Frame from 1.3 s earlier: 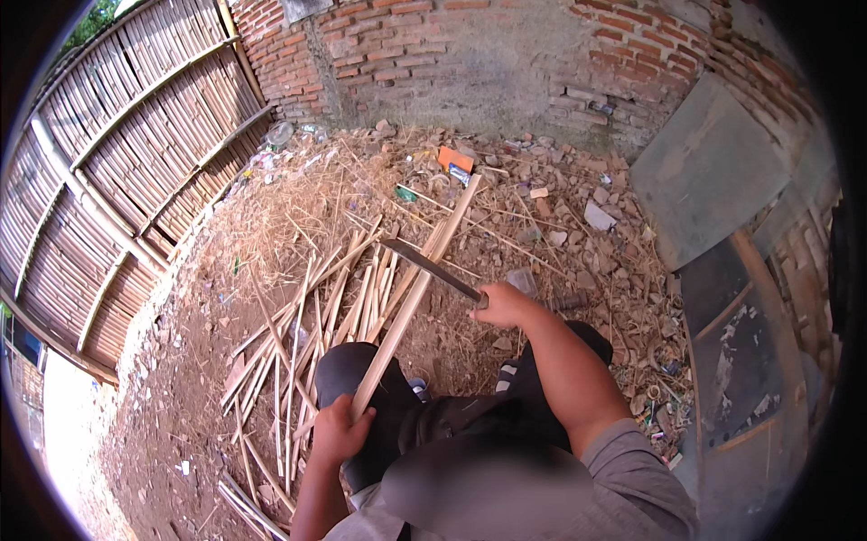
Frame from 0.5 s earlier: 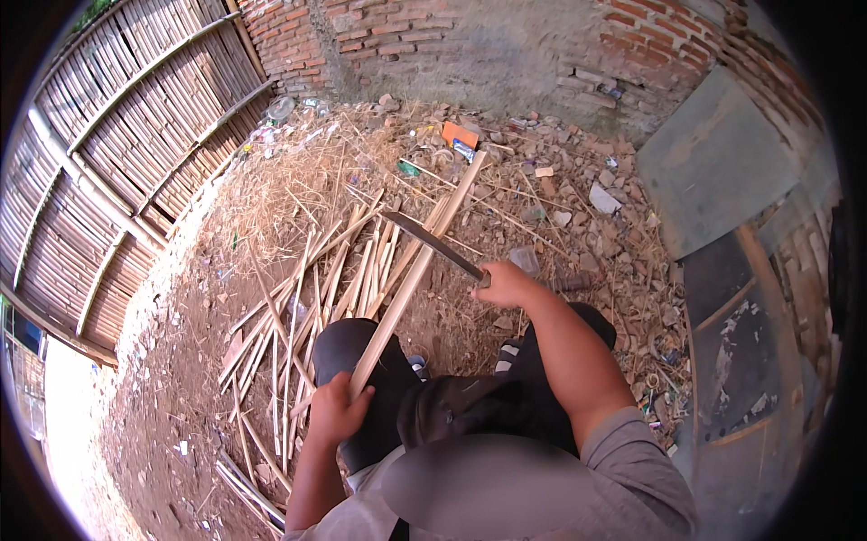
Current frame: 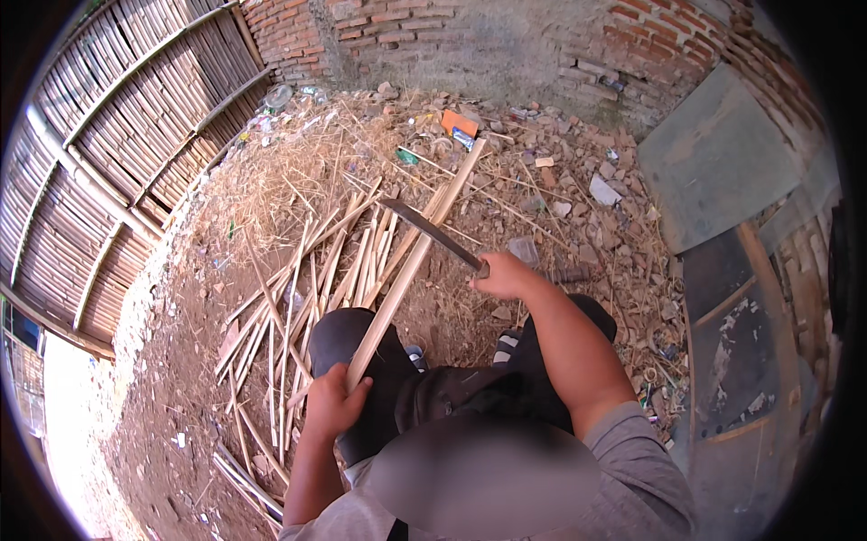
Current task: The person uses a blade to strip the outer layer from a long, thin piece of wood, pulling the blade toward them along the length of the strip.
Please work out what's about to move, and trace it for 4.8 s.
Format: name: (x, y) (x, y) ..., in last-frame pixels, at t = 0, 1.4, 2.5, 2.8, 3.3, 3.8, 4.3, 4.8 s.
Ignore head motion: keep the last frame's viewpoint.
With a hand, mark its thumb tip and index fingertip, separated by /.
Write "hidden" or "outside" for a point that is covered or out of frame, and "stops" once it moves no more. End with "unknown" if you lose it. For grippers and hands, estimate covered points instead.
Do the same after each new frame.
machete: (440, 238) (444, 233) (454, 222) (423, 263) (416, 275) (420, 272) (430, 257) (426, 245)
right hand: (472, 287)/(479, 271) (478, 283)/(485, 264) (482, 268)/(493, 252) (469, 292)/(476, 274) (467, 301)/(472, 282) (468, 302)/(471, 285) (472, 292)/(476, 275) (469, 286)/(476, 269)

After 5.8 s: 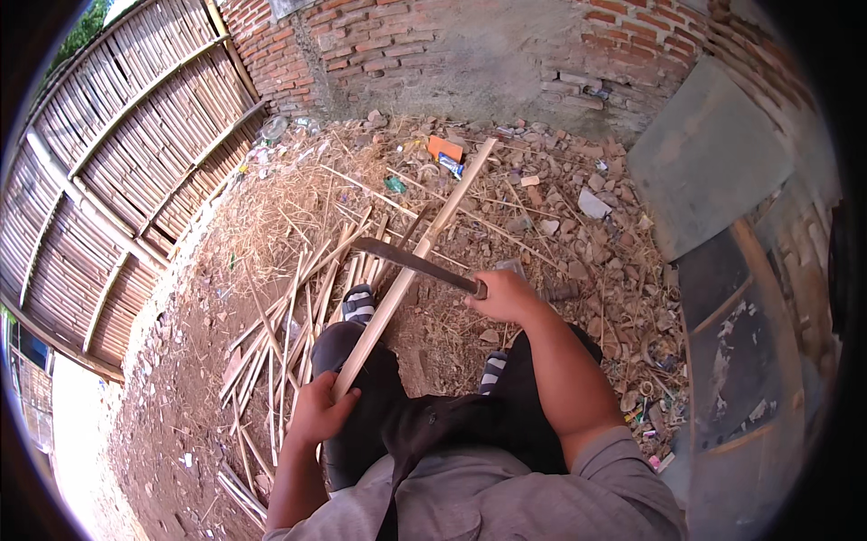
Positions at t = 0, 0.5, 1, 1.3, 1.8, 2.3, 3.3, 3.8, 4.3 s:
long bamboo strip: (415, 264) (388, 260) (385, 264) (384, 262) (381, 266) (376, 265) stops
machete: (425, 266) (405, 262) (418, 259) (401, 273) (390, 309) (405, 282) (436, 238) (414, 259) (397, 301)
left hand: (357, 395)/(342, 393) (343, 395)/(327, 391) stops
right hand: (468, 308)/(478, 296) (451, 297)/(459, 285) (460, 296)/(469, 284) (450, 310)/(459, 296) (442, 325)/(446, 310) (449, 312)/(454, 295) (462, 286)/(477, 260) (452, 298)/(461, 286) (444, 323)/(451, 308)

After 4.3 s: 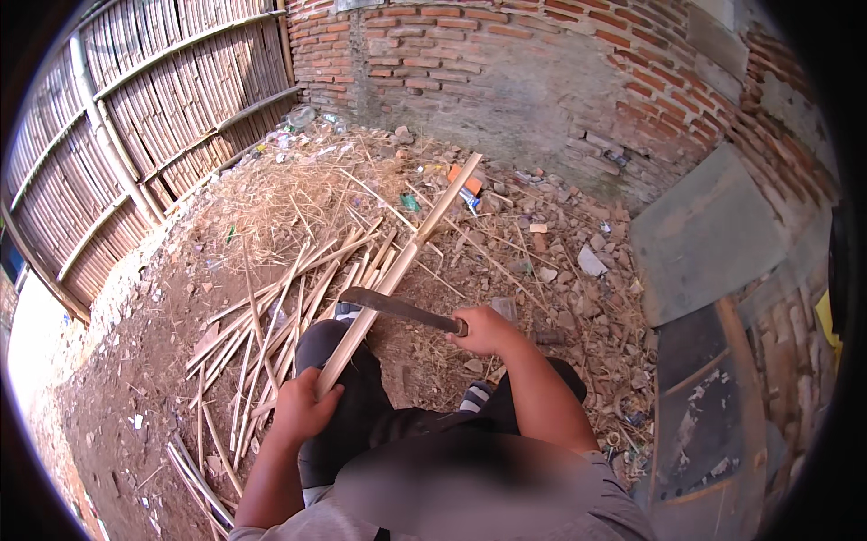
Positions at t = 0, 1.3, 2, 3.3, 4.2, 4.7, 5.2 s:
machete: (408, 311) (443, 270) (433, 280) (429, 288) (443, 277) stops
right hand: (448, 341)/(457, 328) (466, 319)/(477, 304) (460, 325)/(470, 311) (461, 327)/(472, 315) (472, 319)/(481, 309) (468, 322)/(477, 311) (465, 324)/(474, 309)

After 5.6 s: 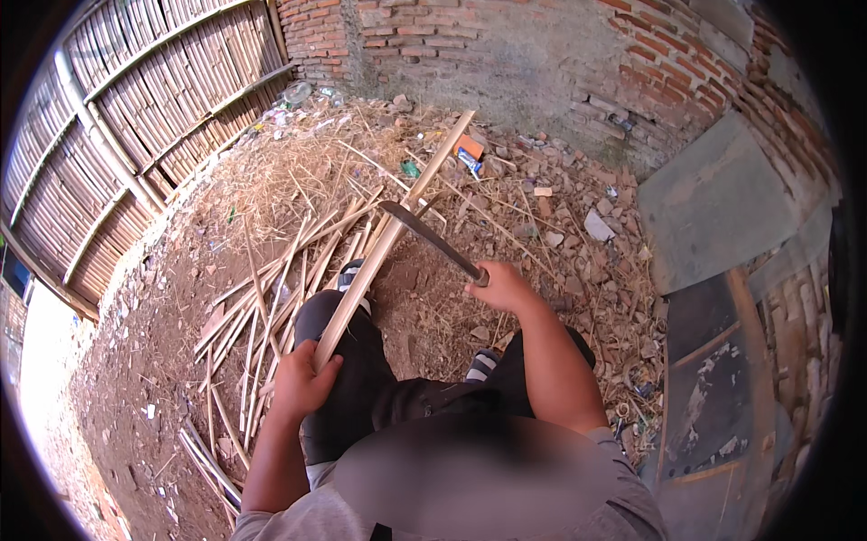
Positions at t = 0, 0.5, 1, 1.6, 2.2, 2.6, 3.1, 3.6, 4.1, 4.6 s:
machete: (438, 242) (426, 257) (425, 262) (434, 250) (449, 236) (426, 268) (453, 229) (449, 238) (432, 255) (432, 254)

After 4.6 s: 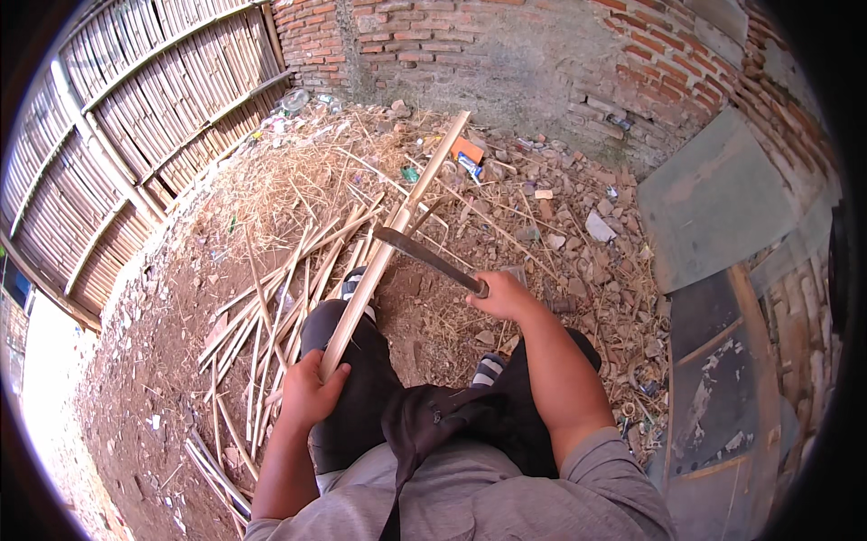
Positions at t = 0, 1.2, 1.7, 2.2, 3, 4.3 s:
machete: (436, 261) (427, 277) (440, 244) (445, 252) (445, 248) (450, 246)

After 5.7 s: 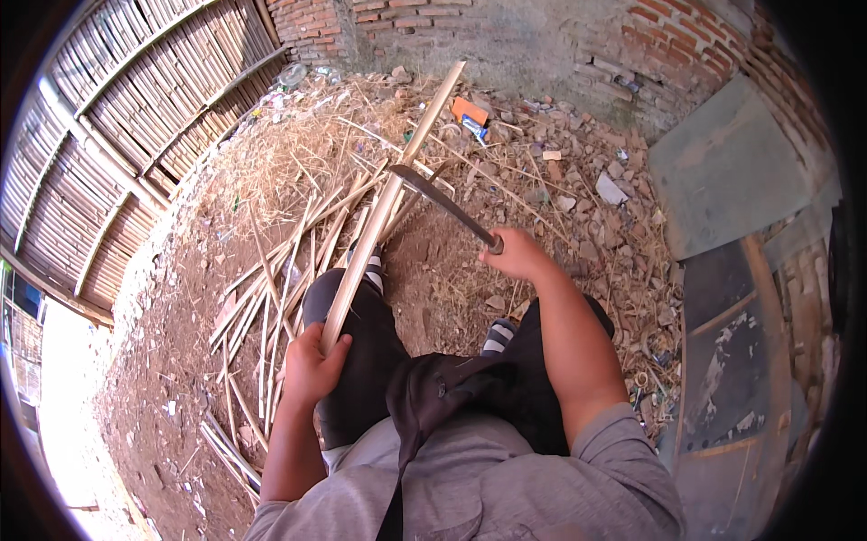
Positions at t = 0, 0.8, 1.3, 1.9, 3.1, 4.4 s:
machete: (450, 207) (466, 202) (524, 164) (449, 208) (452, 209) (442, 222)
right hand: (480, 258)/(491, 245) (494, 255)/(503, 242) (526, 221)/(541, 214) (489, 248)/(498, 238) (490, 250)/(499, 239) (482, 260)/(489, 244)

